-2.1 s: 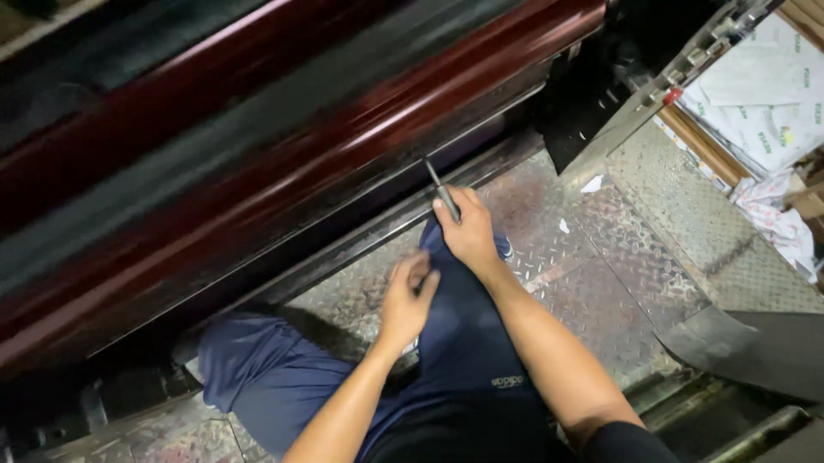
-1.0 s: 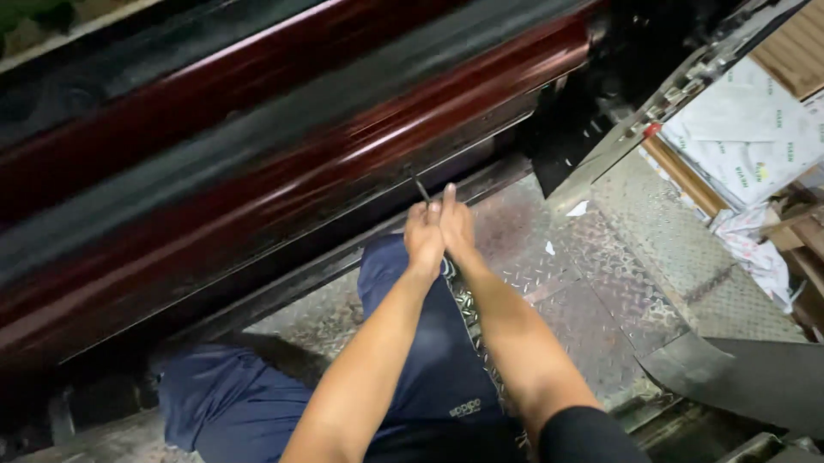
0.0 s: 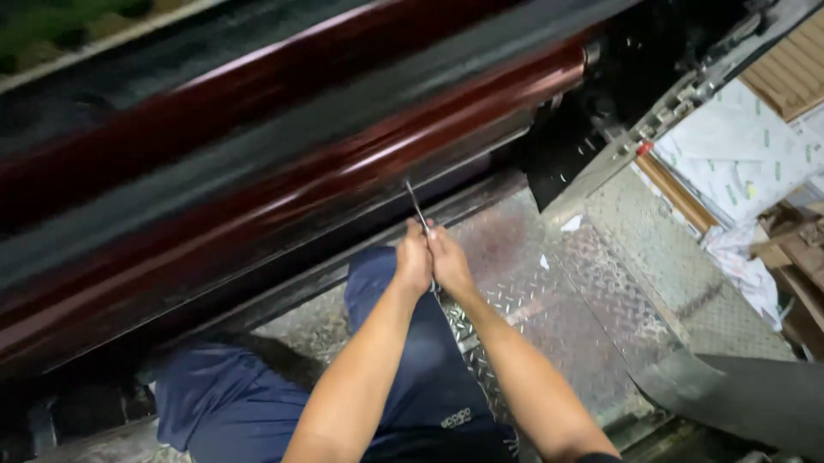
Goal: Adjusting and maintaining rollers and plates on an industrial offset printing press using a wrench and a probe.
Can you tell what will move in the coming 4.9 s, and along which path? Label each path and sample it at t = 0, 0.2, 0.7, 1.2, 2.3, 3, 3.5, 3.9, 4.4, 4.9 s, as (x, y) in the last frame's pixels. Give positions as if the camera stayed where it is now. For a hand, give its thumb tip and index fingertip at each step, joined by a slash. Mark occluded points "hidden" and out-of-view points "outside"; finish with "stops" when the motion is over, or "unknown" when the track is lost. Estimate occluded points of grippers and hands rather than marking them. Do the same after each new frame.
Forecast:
metal hex key: (424, 223) (428, 223) (437, 218) (433, 216) (416, 222) (248, 339) (243, 348) (228, 353) (252, 331) (253, 326)
left hand: (414, 213)/(435, 216) (416, 222)/(439, 227) (428, 222)/(452, 225) (409, 219)/(441, 223) (251, 357)/(302, 327) (230, 399)/(260, 364) (232, 403)/(262, 368) (220, 386)/(234, 363) (279, 351)/(273, 340) (257, 364)/(273, 345)
right hand: (431, 230)/(422, 238) (437, 236)/(428, 243) (446, 229)/(438, 240) (448, 217)/(433, 222) (403, 236)/(397, 245) (253, 343)/(261, 358) (244, 350)/(250, 366) (227, 354)/(241, 366) (266, 345)/(275, 333) (258, 341)/(268, 361)

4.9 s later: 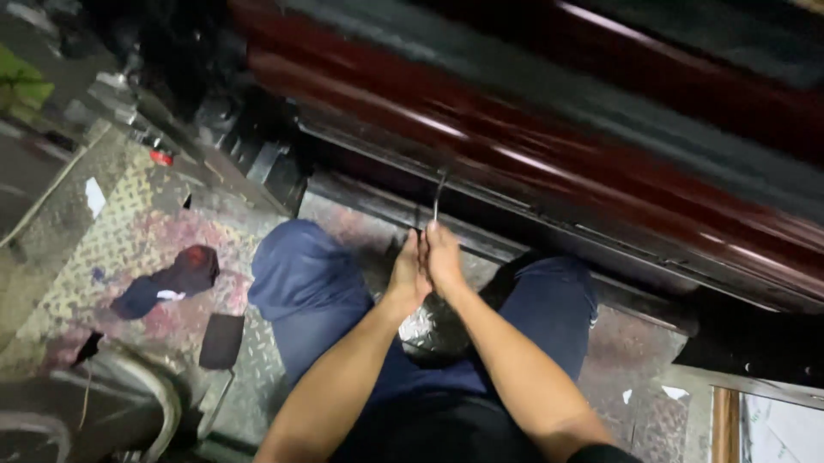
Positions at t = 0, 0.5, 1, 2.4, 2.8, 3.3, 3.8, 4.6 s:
metal hex key: (435, 213) (428, 217) (413, 214) (438, 259) (442, 253) (514, 328) (518, 264) outside
left hand: (407, 239)/(429, 239) (397, 243)/(413, 242) (402, 229)/(421, 228) (276, 218)/(295, 186) (291, 214)/(311, 189) (309, 193)/(332, 173) (338, 192)/(359, 182) (382, 180)/(398, 188)
right hand: (432, 227)/(423, 246) (419, 219)/(411, 236) (424, 207)/(421, 225) (445, 284)/(454, 275) (456, 272)/(458, 265) (493, 329)/(494, 318) (503, 282)/(506, 274) (724, 348)/(688, 312)

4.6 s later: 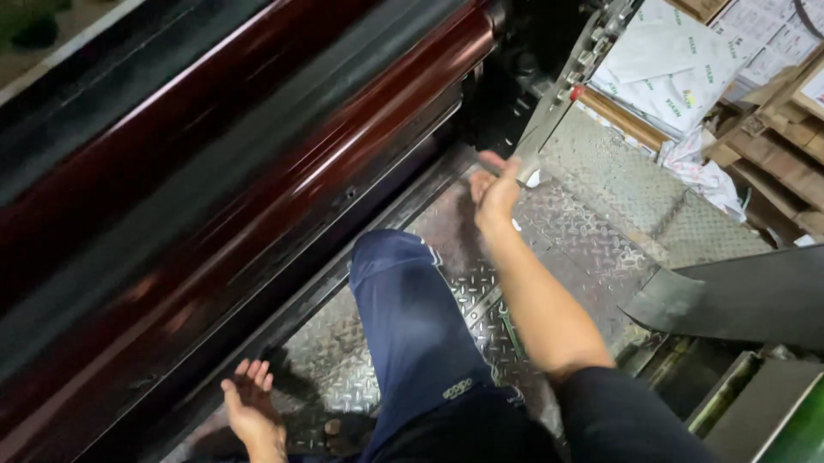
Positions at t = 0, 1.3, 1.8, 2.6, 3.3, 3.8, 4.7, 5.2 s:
metal hex key: (500, 172) (486, 296) (439, 324) stops
small green open-end wrench: hidden hidden hidden (485, 341) (445, 162) (420, 114) (428, 105) (438, 96)
left hand: (221, 384)/(245, 363) (264, 342)/(269, 335) (263, 289)/(260, 285) (228, 302)/(244, 307) (244, 342)/(250, 333) (235, 386)/(245, 375) (240, 385)/(249, 374) (244, 382)/(252, 371)
right hand: (508, 153)/(471, 160) (487, 316)/(487, 334) (492, 357)/(500, 345) (493, 354)/(497, 346) (447, 177)/(448, 169) (427, 130)/(426, 122) (438, 128)/(443, 109) (450, 104)/(453, 101)

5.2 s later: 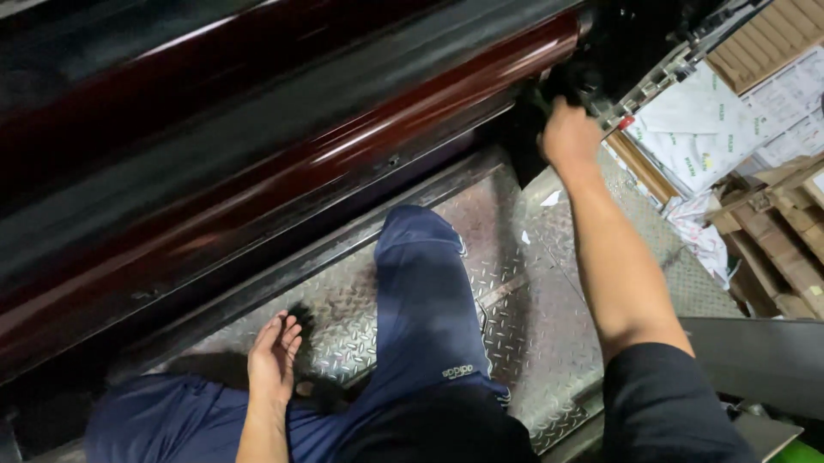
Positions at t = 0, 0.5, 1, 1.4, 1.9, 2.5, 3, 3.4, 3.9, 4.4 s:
small green open-end wrench: (545, 103) (542, 106) (347, 263) (312, 266) (300, 262) (303, 266) (304, 264) (295, 271) (313, 264) (301, 274)
left hand: (275, 322)/(284, 313) (272, 330)/(281, 320) (283, 344)/(290, 330) (281, 355)/(287, 340) (281, 351)/(288, 336) (291, 347)/(298, 333) (294, 343)/(298, 328) (302, 338)/(306, 324) stops
right hand: (555, 114)/(557, 112) (551, 117)/(555, 120) (359, 265)/(351, 277) (316, 265)/(308, 279) (306, 259)/(301, 275) (308, 264)/(303, 279) (307, 267)/(297, 271) (303, 281)/(290, 291) (317, 264)/(310, 277) (311, 278)/(302, 291)

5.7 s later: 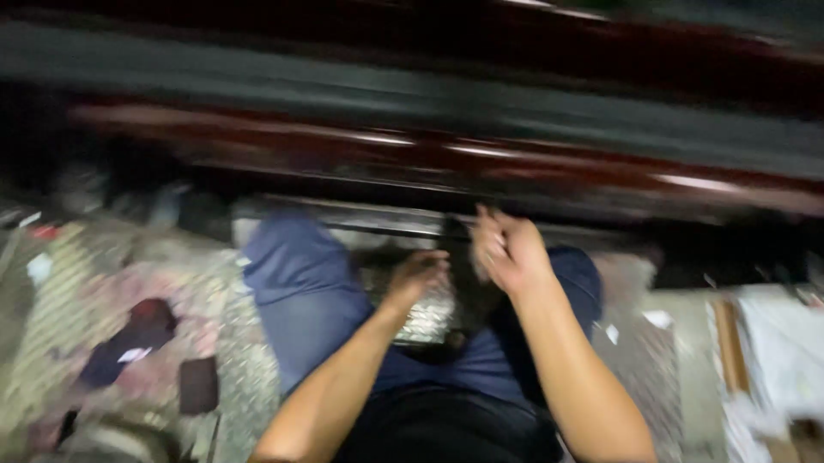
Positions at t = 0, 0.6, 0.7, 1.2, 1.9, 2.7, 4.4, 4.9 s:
small green open-end wrench: (489, 219) (481, 250) (454, 246) (247, 182) (316, 216) (394, 255) (762, 236) (693, 284)
left hand: (440, 264)/(443, 255) (455, 256)/(457, 248) (460, 262)/(462, 255) (242, 192)/(253, 191) (175, 187)/(176, 182) (385, 259)/(388, 253) unknown
right hand: (492, 214)/(487, 214) (487, 260)/(472, 249) (463, 263)/(467, 239) (443, 276)/(467, 234) (454, 286)/(458, 258) (397, 288)/(392, 268) (763, 230)/(741, 246) (687, 267)/(681, 249)

